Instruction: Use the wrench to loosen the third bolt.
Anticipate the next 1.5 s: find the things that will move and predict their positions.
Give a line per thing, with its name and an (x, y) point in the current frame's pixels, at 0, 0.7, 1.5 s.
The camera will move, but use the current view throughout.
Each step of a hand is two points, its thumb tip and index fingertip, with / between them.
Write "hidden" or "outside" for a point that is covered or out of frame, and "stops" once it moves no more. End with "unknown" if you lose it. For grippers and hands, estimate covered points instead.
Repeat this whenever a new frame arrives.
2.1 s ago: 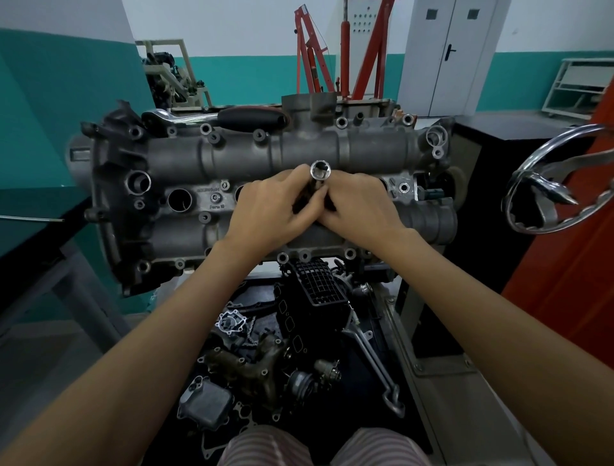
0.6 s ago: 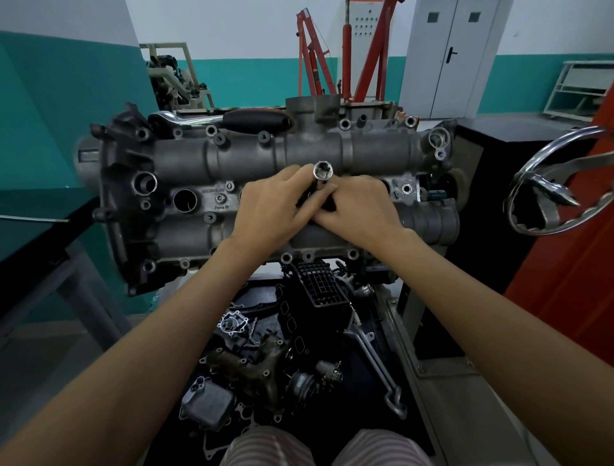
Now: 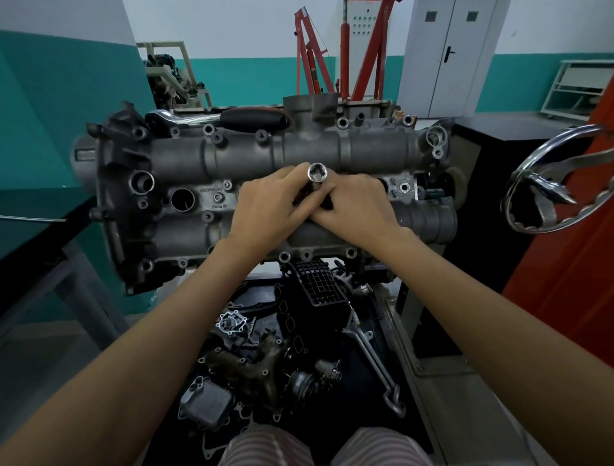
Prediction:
right hand: (300, 192)/(315, 180) (312, 192)/(325, 198) (311, 193)/(317, 171)

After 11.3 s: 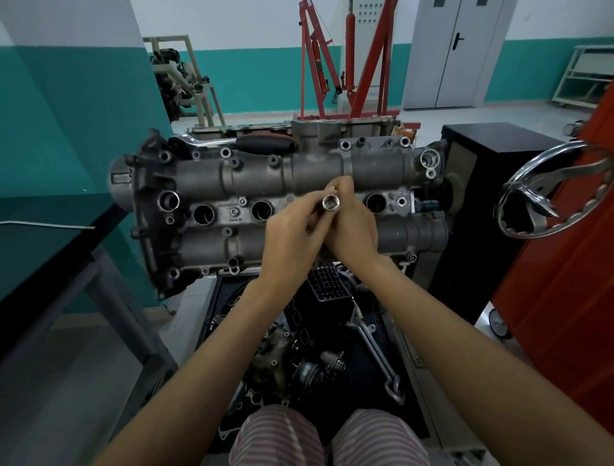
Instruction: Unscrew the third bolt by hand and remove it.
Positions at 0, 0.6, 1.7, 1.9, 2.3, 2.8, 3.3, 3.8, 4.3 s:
chrome socket extension bar: (329, 204) (324, 204) (353, 243) (368, 261) (360, 282) (315, 294) (34, 324) outside outside
spark plug (bolt): hidden hidden hidden hidden (297, 196) (197, 182) outside outside outside
right hand: (317, 205)/(322, 189) (310, 214)/(319, 184) (312, 203)/(318, 192) (317, 203)/(322, 190) (297, 193)/(305, 199) (242, 171)/(246, 193) outside outside outside

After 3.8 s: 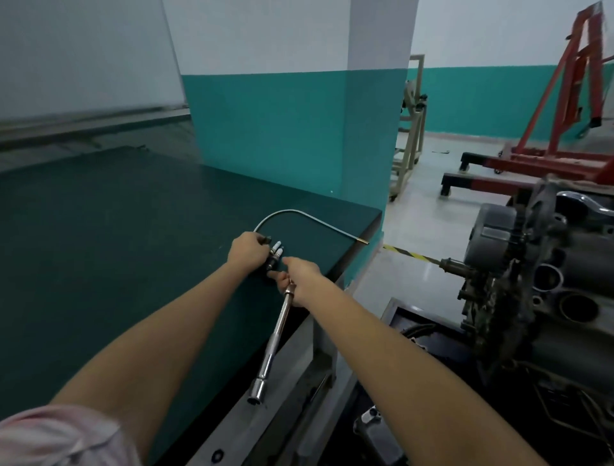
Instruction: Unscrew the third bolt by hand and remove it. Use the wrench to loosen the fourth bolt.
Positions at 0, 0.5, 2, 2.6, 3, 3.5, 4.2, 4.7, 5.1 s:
chrome socket extension bar: (278, 329) (285, 332) hidden hidden hidden outside outside outside outside
left hand: (264, 244)/(267, 244) (266, 238)/(261, 239) outside unknown
right hand: (282, 263)/(281, 265) (282, 259)/(279, 264) outside unknown

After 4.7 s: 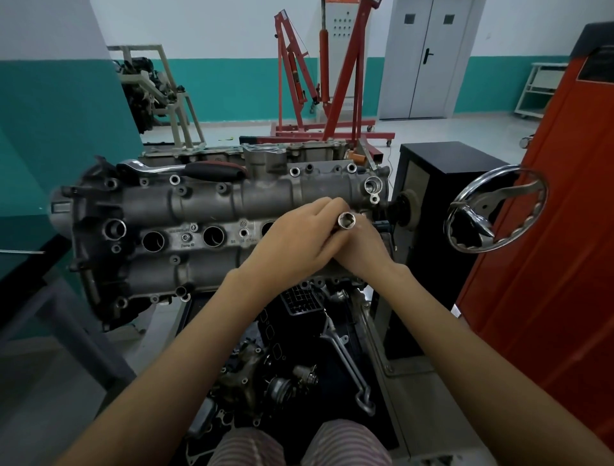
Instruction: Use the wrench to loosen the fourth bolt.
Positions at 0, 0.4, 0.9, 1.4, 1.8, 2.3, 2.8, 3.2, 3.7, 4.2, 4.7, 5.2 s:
left hand: (350, 224)/(340, 222) (350, 222)/(337, 222) (345, 229)/(348, 198) (347, 229)/(339, 215) (347, 228)/(333, 225) (342, 230)/(342, 213) (342, 229)/(343, 215) (344, 236)/(349, 214) (340, 234)/(345, 219) (343, 227)/(327, 223) (346, 217)/(319, 233) (340, 219)/(321, 230)
right hand: (328, 225)/(327, 227) (325, 229)/(341, 226) (324, 229)/(328, 214) (328, 223)/(343, 226) (330, 223)/(340, 229) (325, 234)/(333, 228) (325, 232)/(330, 228) (325, 231)/(333, 227) (326, 229)/(336, 229) (321, 230)/(334, 228) (326, 227)/(339, 232) (323, 229)/(334, 226)

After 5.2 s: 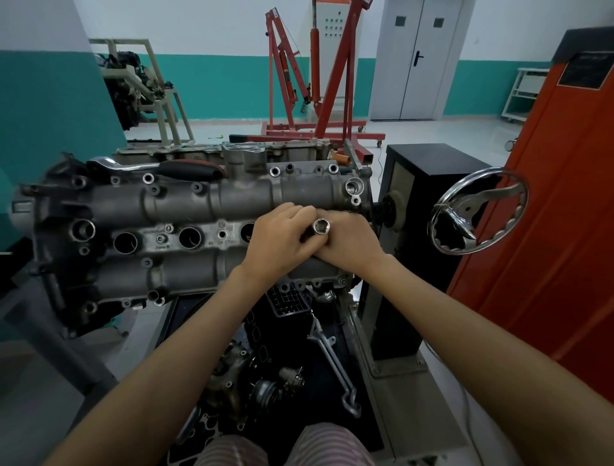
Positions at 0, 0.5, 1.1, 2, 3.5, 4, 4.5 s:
left hand: (321, 220)/(301, 232) (323, 228)/(304, 230) (317, 228)/(302, 235) (318, 225)/(299, 238) (320, 224)/(301, 233) (319, 231)/(303, 233) (317, 232)/(303, 238)

